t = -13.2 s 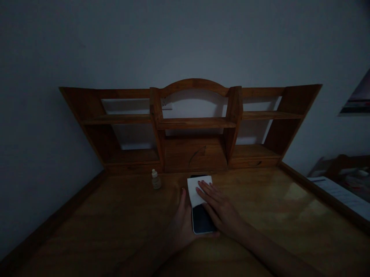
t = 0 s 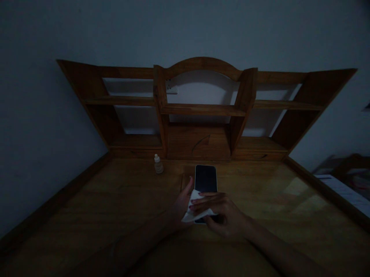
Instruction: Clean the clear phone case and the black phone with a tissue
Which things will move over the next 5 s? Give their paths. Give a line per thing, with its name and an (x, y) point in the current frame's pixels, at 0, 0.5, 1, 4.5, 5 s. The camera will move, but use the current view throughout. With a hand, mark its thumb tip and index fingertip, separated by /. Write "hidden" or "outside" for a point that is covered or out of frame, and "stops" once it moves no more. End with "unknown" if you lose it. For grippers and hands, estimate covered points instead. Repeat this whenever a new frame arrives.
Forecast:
white tissue: (197, 207) (199, 217) (206, 221) (207, 177) (198, 194)
left hand: (195, 177)/(200, 197) (197, 178)/(203, 199) (198, 179)/(208, 193) (198, 179)/(218, 188) unknown
right hand: (206, 219)/(193, 215) (205, 220)/(196, 227) (207, 222)/(210, 230) (212, 191)/(203, 178) (210, 211)/(193, 198)

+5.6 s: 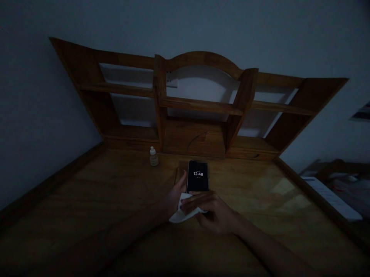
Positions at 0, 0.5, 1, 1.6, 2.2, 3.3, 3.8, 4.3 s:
white tissue: (185, 209) (193, 215) (201, 193) (202, 171) (196, 176) (193, 207) (196, 209) (200, 212)
left hand: (188, 173)/(197, 188) (191, 173)/(203, 185) (192, 176)/(208, 183) unknown
right hand: (197, 215)/(183, 216) (199, 215)/(191, 220) (209, 195)/(200, 197) (209, 184)/(201, 169) (201, 190)/(193, 175) (196, 207)/(195, 215) unknown

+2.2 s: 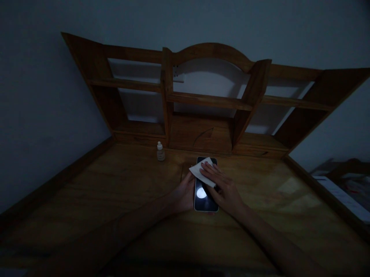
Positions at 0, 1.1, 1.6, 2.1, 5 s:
white tissue: (203, 172) (200, 201) (204, 203) (208, 206) (214, 167)
left hand: (198, 170)/(214, 175) (197, 169)/(210, 182) (198, 171)/(211, 180) (199, 170)/(214, 180) unknown
right hand: (208, 185)/(201, 170) (204, 201)/(203, 209) unknown

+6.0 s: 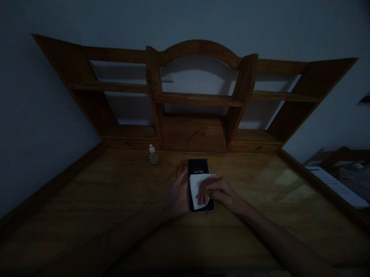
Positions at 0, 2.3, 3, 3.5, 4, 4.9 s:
white tissue: (201, 189) (205, 191) (209, 161) (201, 171) (195, 192) (199, 204)
right hand: (206, 192)/(206, 206) (214, 183)/(212, 197) (216, 168)/(207, 168) (207, 179)/(197, 182) (202, 193)/(194, 204) (201, 203)/(202, 220)

